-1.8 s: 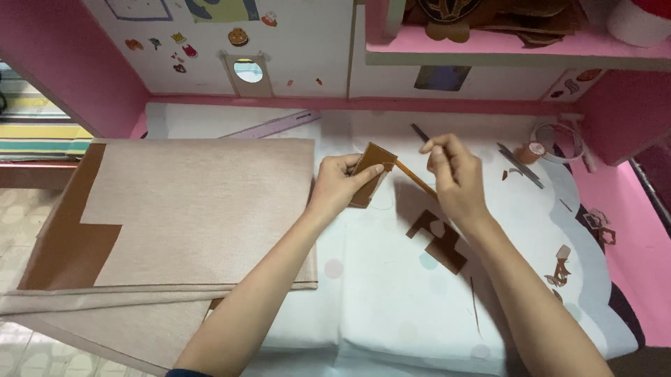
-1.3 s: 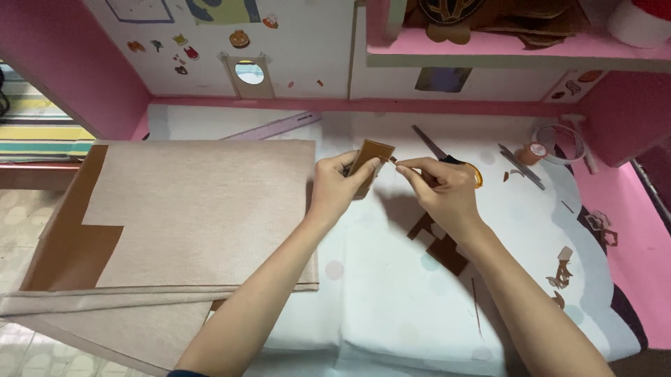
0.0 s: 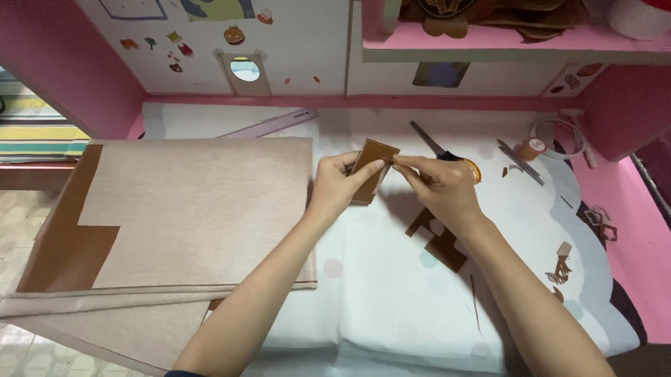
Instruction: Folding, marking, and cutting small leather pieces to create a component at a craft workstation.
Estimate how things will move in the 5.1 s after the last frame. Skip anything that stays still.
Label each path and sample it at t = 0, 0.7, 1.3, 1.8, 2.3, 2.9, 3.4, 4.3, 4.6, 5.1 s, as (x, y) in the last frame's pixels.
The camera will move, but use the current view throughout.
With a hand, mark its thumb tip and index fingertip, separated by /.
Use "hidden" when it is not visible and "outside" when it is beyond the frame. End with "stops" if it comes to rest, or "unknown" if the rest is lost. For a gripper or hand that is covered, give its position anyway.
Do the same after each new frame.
folded brown leather piece: (372, 170) (356, 161) (387, 166) (388, 141) (377, 140) (374, 134) (375, 134) (376, 133) (376, 141) (377, 145)
sewing needle with thread: (392, 160) (421, 163) (409, 173) (410, 171) (402, 166) (397, 160) (396, 161) (398, 161) (398, 163) (398, 170)
left hand: (385, 165)/(382, 158) (368, 148)/(362, 145) (384, 160)/(363, 126) (382, 158)/(388, 159) (391, 160)/(385, 161) (384, 156)/(378, 156) (384, 157)/(378, 158) (373, 151)/(379, 153) (383, 164)/(380, 160) (393, 175)/(386, 168)
right hand: (398, 166)/(391, 161) (418, 165)/(418, 165) (411, 161)/(406, 164) (414, 151)/(410, 150) (412, 152)/(408, 147) (402, 165)/(403, 161) (410, 165)/(401, 160) (405, 163)/(400, 163) (406, 162)/(402, 165) (400, 165)/(401, 171)

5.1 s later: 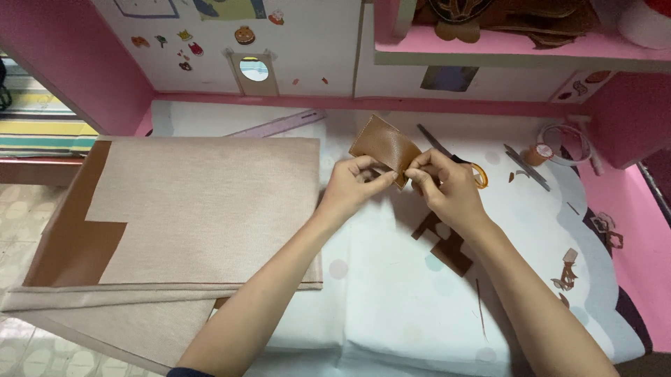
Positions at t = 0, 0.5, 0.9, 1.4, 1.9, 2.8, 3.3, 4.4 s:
folded brown leather piece: (385, 147) (381, 143) (382, 146) (383, 145) (388, 148) (397, 144) (446, 124) (401, 237)
sewing needle with thread: (406, 172) (407, 166) (405, 171) (402, 174) (402, 175) (402, 175) (391, 168) (407, 192)
left hand: (400, 177)/(393, 170) (395, 173)/(387, 162) (397, 177)/(388, 167) (392, 174)/(387, 167) (397, 175)/(393, 166) (394, 177)/(393, 174) (390, 171)/(387, 167) (402, 222)/(403, 215)
right hand: (408, 167)/(409, 174) (413, 164)/(417, 165) (409, 165)/(412, 171) (403, 167)/(406, 172) (424, 146)/(424, 136) (415, 150)/(408, 161) (469, 128)/(461, 133) (406, 194)/(395, 182)

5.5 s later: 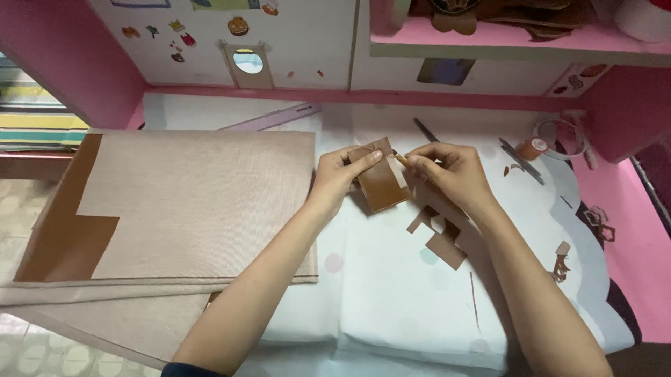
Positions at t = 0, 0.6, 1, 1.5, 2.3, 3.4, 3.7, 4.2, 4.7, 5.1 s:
folded brown leather piece: (379, 177) (376, 174) (386, 182) (393, 186) (390, 176) (384, 167) (384, 166) (384, 166) (385, 168) (388, 171)
sewing needle with thread: (405, 158) (431, 146) (429, 144) (454, 132) (427, 146) (462, 132) (478, 129) (483, 129) (485, 128) (488, 123)
left hand: (383, 154)/(378, 152) (375, 152)/(369, 150) (386, 163)/(381, 158) (390, 168)/(385, 160) (386, 163)/(382, 152) (378, 154)/(372, 144) stops
right hand: (408, 161)/(406, 155) (424, 152)/(428, 144) (436, 136)/(435, 135) (459, 129)/(454, 122) (422, 153)/(426, 143) (465, 134)/(466, 135) (480, 131)/(482, 134) (485, 131)/(487, 133) (486, 131)/(487, 130) (494, 127)/(495, 125)

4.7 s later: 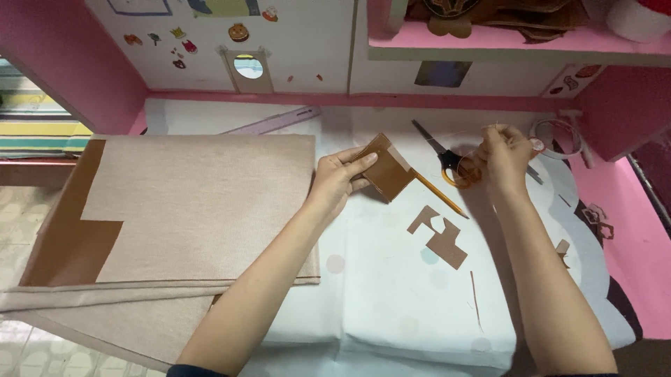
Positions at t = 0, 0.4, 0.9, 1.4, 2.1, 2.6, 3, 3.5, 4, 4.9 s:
folded brown leather piece: (385, 169) (388, 171) (382, 175) (373, 183) (371, 195) (362, 178) (357, 170) (357, 162) (365, 170) (366, 171)
orange-handled scissors: (447, 157) (447, 157) (447, 157) (447, 157) (447, 157) (447, 157) (457, 157) (408, 198) (415, 211) (421, 211)
sewing needle with thread: (482, 128) (486, 123) (486, 122) (470, 124) (396, 186) (399, 193) stops
left hand: (377, 156)/(374, 148) (377, 152)/(378, 148) (384, 161)/(378, 153) (371, 153)/(372, 147) (378, 190)/(363, 176) (367, 181)/(362, 179) (364, 172)/(365, 170) (360, 160)/(360, 153) (366, 158)/(364, 160) (365, 158)/(363, 160)
right hand: (484, 131)/(485, 130) (492, 127)/(492, 125) (491, 124)/(491, 125) (479, 127)/(465, 123) (403, 188)/(397, 187) (451, 141)/(454, 140) (460, 176)/(463, 168) (400, 220)/(407, 239) (396, 222)/(407, 253) (398, 218)/(414, 249)

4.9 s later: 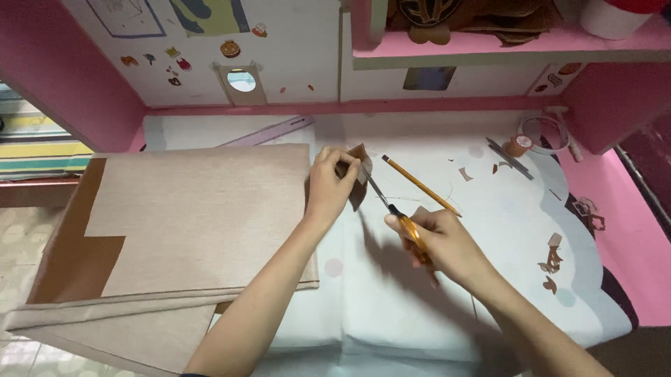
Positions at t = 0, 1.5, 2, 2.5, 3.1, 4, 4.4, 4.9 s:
orange-handled scissors: (395, 212) (385, 191) (384, 190) (384, 191) (383, 189) (388, 192) (398, 196) (456, 150)
left hand: (356, 163)/(354, 166) (355, 164)/(357, 164) (355, 165)/(357, 161) (354, 162)/(356, 159) (353, 163)/(355, 161) (353, 164)/(355, 160) (347, 160)/(348, 158) (347, 160)/(334, 146)
right hand: (388, 221)/(405, 250) (380, 196)/(395, 227) (378, 193)/(391, 225) (378, 195)/(393, 226) (379, 193)/(391, 224) (384, 199)/(400, 229) (396, 204)/(408, 232) (472, 173)/(470, 161)

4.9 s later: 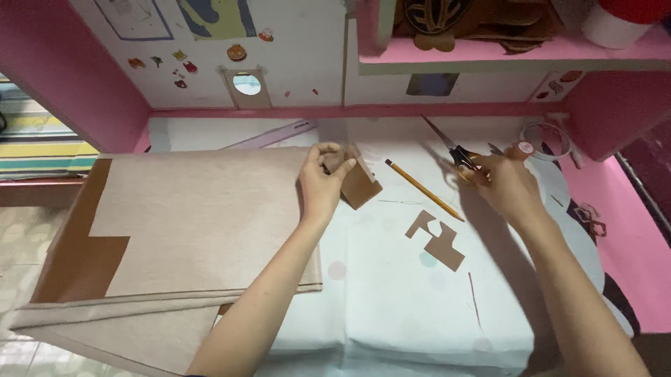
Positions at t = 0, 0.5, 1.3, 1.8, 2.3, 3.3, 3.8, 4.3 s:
folded brown leather piece: (356, 179) (351, 176) (347, 164) (355, 168) (359, 167) (362, 168) (364, 170) (368, 175)
sewing needle with thread: (390, 201) (390, 201) (416, 190) (471, 196) (523, 201) (500, 200) stops
left hand: (352, 163)/(338, 148) (349, 161)/(335, 141) (338, 147)/(333, 141) (346, 149)/(344, 148) (351, 151)/(346, 150) (357, 151)/(352, 151) (355, 151)/(351, 151) (357, 148)/(334, 115)
right hand: (476, 177)/(473, 165) (449, 177)/(446, 171) (419, 203)/(419, 195) unknown

